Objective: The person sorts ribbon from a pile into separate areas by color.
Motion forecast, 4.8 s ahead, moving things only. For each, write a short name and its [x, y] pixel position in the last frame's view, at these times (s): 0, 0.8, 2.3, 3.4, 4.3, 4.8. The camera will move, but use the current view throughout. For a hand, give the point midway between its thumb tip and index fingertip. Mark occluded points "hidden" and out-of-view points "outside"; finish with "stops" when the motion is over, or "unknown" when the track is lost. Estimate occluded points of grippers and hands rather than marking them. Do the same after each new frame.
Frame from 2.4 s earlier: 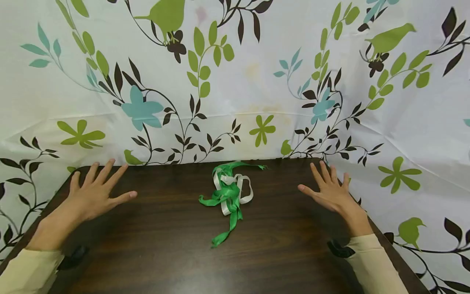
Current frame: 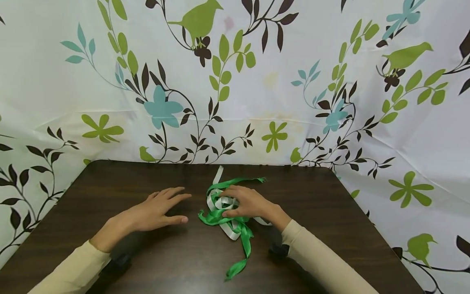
green satin ribbon: [245, 237] [243, 258] [226, 228] [226, 215] [232, 202] [243, 191]
green satin ribbon: [219, 216] [206, 243] [206, 243] [198, 268] [205, 253] [204, 249]
green satin ribbon: [213, 218] [200, 249] [189, 251] [188, 256] [189, 253] [189, 250]
white satin ribbon: [226, 205] [213, 229] [212, 221] [212, 232] [223, 226] [223, 226]
left hand: [185, 209] [201, 230] [180, 240] [221, 222] [220, 217] [217, 212]
right hand: [217, 209] [209, 233] [253, 217] [232, 209] [245, 188] [268, 171]

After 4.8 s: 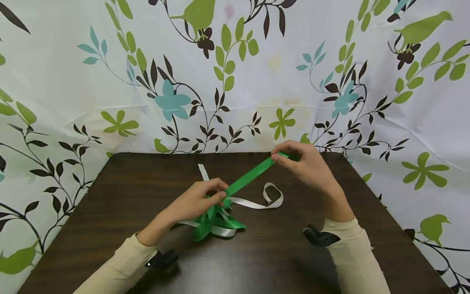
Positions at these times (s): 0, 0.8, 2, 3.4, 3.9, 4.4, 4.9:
green satin ribbon: [248, 177] [246, 162] [249, 154] [248, 153] [245, 157] [245, 161] [245, 161]
green satin ribbon: [207, 222] [186, 202] stops
green satin ribbon: [202, 232] [175, 216] stops
left hand: [225, 197] [196, 177] [160, 163] [145, 148] [145, 149] [149, 157] [141, 157]
right hand: [271, 157] [293, 146] [337, 144] [350, 152] [339, 153] [336, 157] [340, 154]

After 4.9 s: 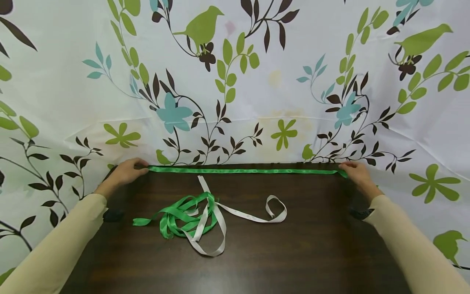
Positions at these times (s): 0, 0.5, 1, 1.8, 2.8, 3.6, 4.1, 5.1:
green satin ribbon: [184, 212] [184, 212] [184, 212] [188, 213] [198, 224] [204, 203] [212, 191] [215, 175]
left hand: [142, 168] [152, 172] [182, 194] [188, 196] [196, 227] [189, 210] [185, 205] [162, 186]
right hand: [344, 164] [338, 156] [286, 171] [205, 202] [202, 234] [217, 212] [233, 191] [262, 171]

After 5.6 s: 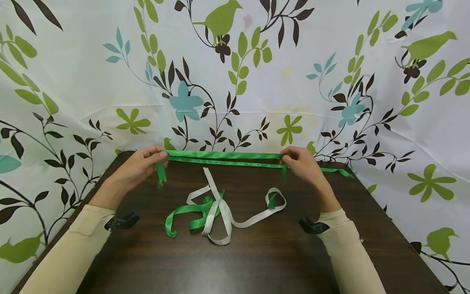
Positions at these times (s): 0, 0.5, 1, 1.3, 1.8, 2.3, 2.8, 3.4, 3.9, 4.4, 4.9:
green satin ribbon: [224, 155] [224, 153] [222, 156] [223, 164] [230, 161] [232, 162] [232, 164] [233, 166] [229, 167] stops
left hand: [161, 158] [149, 149] [141, 148] [141, 151] [151, 155] [158, 157] [160, 160] [160, 162] [152, 156] [187, 162] [202, 204]
right hand: [281, 157] [289, 156] [293, 161] [296, 164] [303, 167] [305, 168] [306, 167] [313, 166] [326, 168] [305, 163] [267, 174]

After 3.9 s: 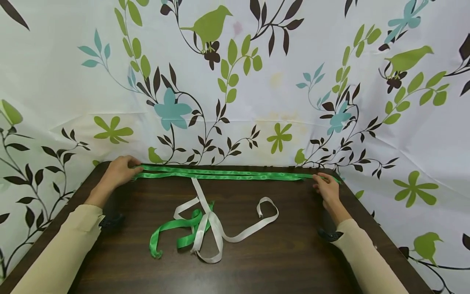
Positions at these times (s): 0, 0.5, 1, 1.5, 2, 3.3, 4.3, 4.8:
green satin ribbon: [186, 223] [186, 223] [186, 223] [190, 237] [194, 242] [209, 198] [218, 179] [233, 177]
left hand: [135, 166] [174, 173] [192, 218] [190, 236] [187, 247] [202, 208] [199, 187] [195, 188]
right hand: [316, 175] [296, 171] [260, 184] [238, 207] [236, 215] [218, 209] [243, 189] [250, 182]

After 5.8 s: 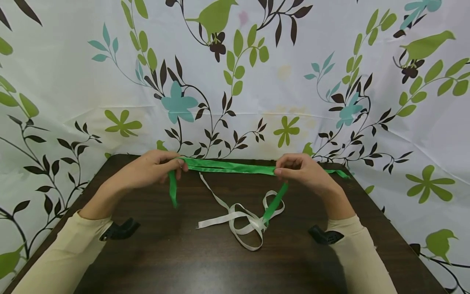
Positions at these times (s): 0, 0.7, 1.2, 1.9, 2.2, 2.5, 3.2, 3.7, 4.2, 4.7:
left hand: [180, 169] [168, 164] [159, 166] [154, 165] [156, 166] [161, 170] [161, 173] [157, 169] [166, 163] [202, 186]
right hand: [276, 173] [290, 167] [296, 168] [307, 168] [308, 167] [307, 170] [310, 171] [314, 163] [304, 156] [260, 196]

